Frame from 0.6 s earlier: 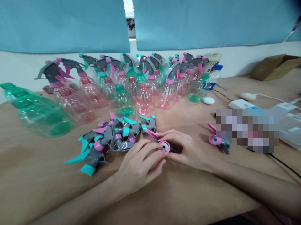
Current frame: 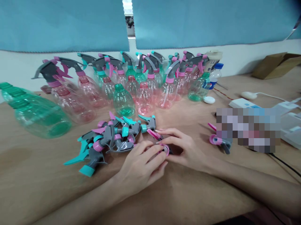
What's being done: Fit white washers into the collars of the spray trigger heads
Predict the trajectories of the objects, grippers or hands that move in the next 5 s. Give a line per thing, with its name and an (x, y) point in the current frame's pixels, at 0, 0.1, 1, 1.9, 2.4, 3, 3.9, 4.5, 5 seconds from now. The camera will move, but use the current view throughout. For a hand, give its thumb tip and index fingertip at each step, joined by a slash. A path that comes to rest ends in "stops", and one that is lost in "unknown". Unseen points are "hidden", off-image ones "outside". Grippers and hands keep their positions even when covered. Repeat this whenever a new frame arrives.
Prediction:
pink and gray spray trigger head: (169, 148) (170, 149) (168, 148) (168, 147) (168, 147) (169, 133) (146, 138) (146, 131) (146, 131)
pink and gray spray trigger head: (220, 140) (220, 140) (220, 140) (220, 140) (220, 140) (220, 140) (220, 140) (222, 139) (202, 139)
white washer: (166, 149) (166, 150) (163, 148) (163, 149) (163, 147) (165, 133) (140, 142) (143, 137) (143, 137)
left hand: (164, 161)/(168, 156) (164, 161)/(169, 158) (160, 157)/(165, 154) (160, 154)/(163, 148) (160, 155)/(163, 147) (161, 163)/(160, 164) (162, 161)/(160, 163) (159, 158)/(161, 159) (165, 151)/(166, 152)
right hand: (163, 156)/(159, 146) (162, 156)/(159, 147) (162, 156)/(159, 146) (162, 157)/(158, 145) (162, 155)/(159, 145) (161, 143)/(159, 133) (130, 143)/(129, 125) (228, 148)/(221, 129) (198, 148)/(191, 136)

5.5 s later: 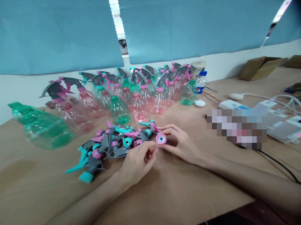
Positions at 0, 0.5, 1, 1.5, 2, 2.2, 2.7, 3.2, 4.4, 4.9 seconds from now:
pink and gray spray trigger head: (164, 137) (162, 145) (163, 146) (163, 146) (165, 142) (166, 142) (166, 144) (166, 143) (165, 150) (165, 146)
white washer: (161, 139) (158, 145) (159, 146) (159, 146) (160, 142) (160, 142) (160, 144) (160, 143) (158, 152) (158, 148)
left hand: (153, 150)/(158, 147) (158, 152)/(160, 147) (158, 153)/(161, 147) (156, 153)/(160, 151) (155, 152)/(159, 142) (157, 152)/(161, 142) (162, 156)/(165, 146) (159, 151)/(161, 144) (158, 156)/(158, 156) (160, 155)/(160, 154)
right hand: (161, 144)/(159, 137) (161, 153)/(157, 144) (161, 153)/(156, 143) (160, 152)/(156, 144) (162, 149)/(158, 140) (163, 147)/(160, 140) (163, 150)/(159, 143) (162, 150)/(159, 142) (162, 156)/(157, 148) (161, 152)/(159, 144)

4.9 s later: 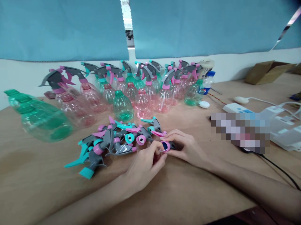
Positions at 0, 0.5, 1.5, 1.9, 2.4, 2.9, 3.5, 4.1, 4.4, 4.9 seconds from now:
pink and gray spray trigger head: (169, 146) (169, 145) (169, 147) (170, 149) (169, 153) (169, 154) (170, 154) (170, 151) stops
white washer: (163, 148) (162, 153) (160, 147) (162, 148) (163, 150) (164, 152) (166, 155) (167, 153) stops
left hand: (164, 155)/(164, 154) (164, 148)/(160, 155) (160, 149)/(159, 149) (161, 149)/(162, 149) (163, 150)/(161, 150) (164, 152)/(159, 151) (167, 154)/(162, 154) (165, 154)/(165, 152) (165, 155)/(166, 154) (164, 154)/(168, 151)
right hand: (165, 152)/(163, 144) (165, 152)/(164, 143) (165, 157)/(162, 145) (165, 159)/(161, 147) (165, 165)/(162, 153) (165, 167)/(161, 153) (167, 163)/(160, 150) (167, 162)/(162, 150) stops

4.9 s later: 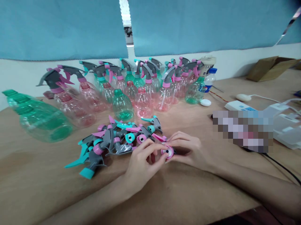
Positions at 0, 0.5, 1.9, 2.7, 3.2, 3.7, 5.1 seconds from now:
pink and gray spray trigger head: (172, 151) (171, 150) (172, 147) (171, 145) (175, 130) (141, 123) (144, 125)
white washer: (167, 152) (168, 152) (168, 149) (168, 147) (172, 131) (136, 123) (141, 125)
left hand: (165, 154)/(169, 150) (165, 153)/(166, 152) (164, 154)/(166, 154) (165, 155)/(165, 152) (155, 161)/(158, 156) (122, 187)/(128, 189) (105, 156)/(105, 149)
right hand: (168, 161)/(164, 148) (168, 159)/(163, 148) (169, 157)/(166, 146) (168, 154)/(165, 145) (169, 141)/(169, 131) (129, 132)/(127, 123) (133, 191)/(130, 187)

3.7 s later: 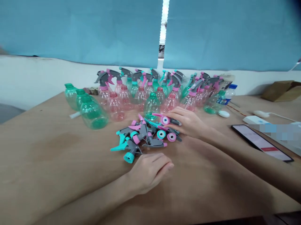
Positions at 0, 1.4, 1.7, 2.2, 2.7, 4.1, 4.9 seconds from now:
pink and gray spray trigger head: (142, 133) (142, 133) (142, 132) (142, 131) (198, 148) (209, 164) (201, 151)
white washer: hidden hidden hidden hidden (194, 144) hidden (198, 152)
left hand: (170, 164)/(169, 170) (142, 143)/(141, 138) (140, 143)/(141, 138) (143, 134)/(141, 126) (202, 154)/(195, 143) (216, 176)/(225, 184) (193, 155)/(195, 150)
right hand: (166, 125)/(163, 117) (175, 171)/(170, 169) (194, 169)/(187, 168) (198, 164)/(191, 163) (208, 163)/(206, 140) (209, 178)/(202, 169) (197, 161)/(190, 149)

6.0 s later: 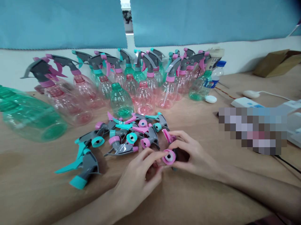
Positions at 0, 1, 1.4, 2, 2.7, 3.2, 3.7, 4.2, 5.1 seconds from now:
pink and gray spray trigger head: (173, 155) (169, 156) (170, 156) (170, 154) (170, 150) (170, 148) (172, 152) (173, 154) (174, 157)
white washer: (169, 157) (164, 159) (165, 159) (164, 170) (168, 165) (166, 158) (164, 152) (167, 156) (170, 159)
left hand: (160, 168)/(171, 156) (161, 161)/(161, 161) (161, 161)/(164, 161) (161, 174)/(164, 173) (164, 170)/(167, 171) (166, 168)/(166, 170) (159, 155)/(158, 155) (163, 157)/(163, 159) (168, 176)/(172, 168)
right hand: (169, 164)/(168, 155) (166, 167)/(161, 156) (166, 167)/(162, 157) (167, 162)/(162, 153) (167, 158)/(161, 149) (168, 156)/(162, 148) (168, 162)/(163, 149) (167, 166)/(162, 152) (169, 169)/(163, 155)

